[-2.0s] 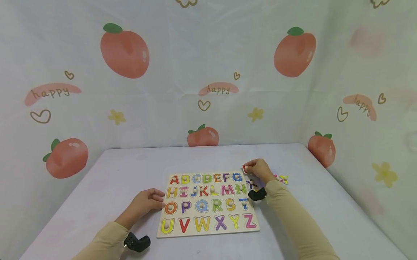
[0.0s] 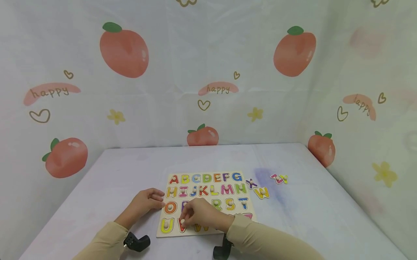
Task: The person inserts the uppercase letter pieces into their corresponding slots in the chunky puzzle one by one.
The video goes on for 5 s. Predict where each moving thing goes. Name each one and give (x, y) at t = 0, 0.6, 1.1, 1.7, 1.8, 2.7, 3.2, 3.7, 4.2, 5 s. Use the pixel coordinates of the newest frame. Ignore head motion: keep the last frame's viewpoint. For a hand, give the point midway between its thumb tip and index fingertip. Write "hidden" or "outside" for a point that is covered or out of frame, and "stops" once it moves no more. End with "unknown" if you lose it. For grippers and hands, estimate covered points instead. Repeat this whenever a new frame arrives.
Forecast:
yellow letter W piece: (261, 193) (261, 193) (261, 193) (261, 193) (261, 193) (261, 192) (256, 187) (225, 192) (201, 217) (200, 224)
right hand: (179, 226) (179, 227) (192, 204) (243, 175) (250, 177) (260, 196) (256, 191) (224, 197) (200, 220) (198, 228)

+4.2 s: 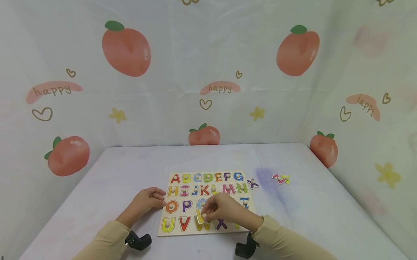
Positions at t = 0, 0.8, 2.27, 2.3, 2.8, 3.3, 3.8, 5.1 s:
purple letter X piece: (253, 183) (253, 183) (253, 183) (253, 183) (253, 183) (251, 178) (228, 200) (220, 222)
right hand: (202, 220) (200, 228) (250, 180) (250, 180) (251, 185) (250, 181) (227, 203) (218, 226)

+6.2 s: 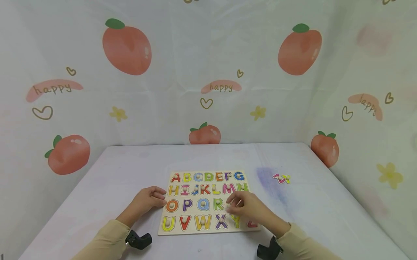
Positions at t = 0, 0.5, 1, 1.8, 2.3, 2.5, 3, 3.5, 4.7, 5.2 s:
yellow letter Y piece: (286, 178) (286, 178) (286, 178) (280, 171) (249, 189) (242, 202) (235, 219) stops
right hand: (226, 209) (272, 168) (288, 177) (279, 174) (249, 191) (241, 204) (234, 221) (234, 225) (255, 190) (279, 174)

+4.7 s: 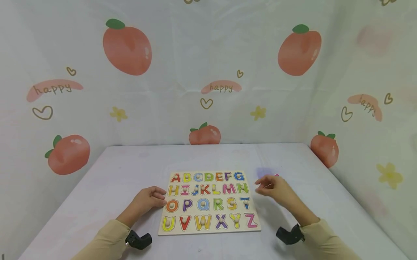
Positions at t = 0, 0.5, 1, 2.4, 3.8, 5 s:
pink letter Z piece: (279, 178) (279, 178) (278, 178) (277, 177) (249, 216) (251, 219)
right hand: (255, 190) (279, 175) (278, 182) (277, 180) (248, 221) (248, 224)

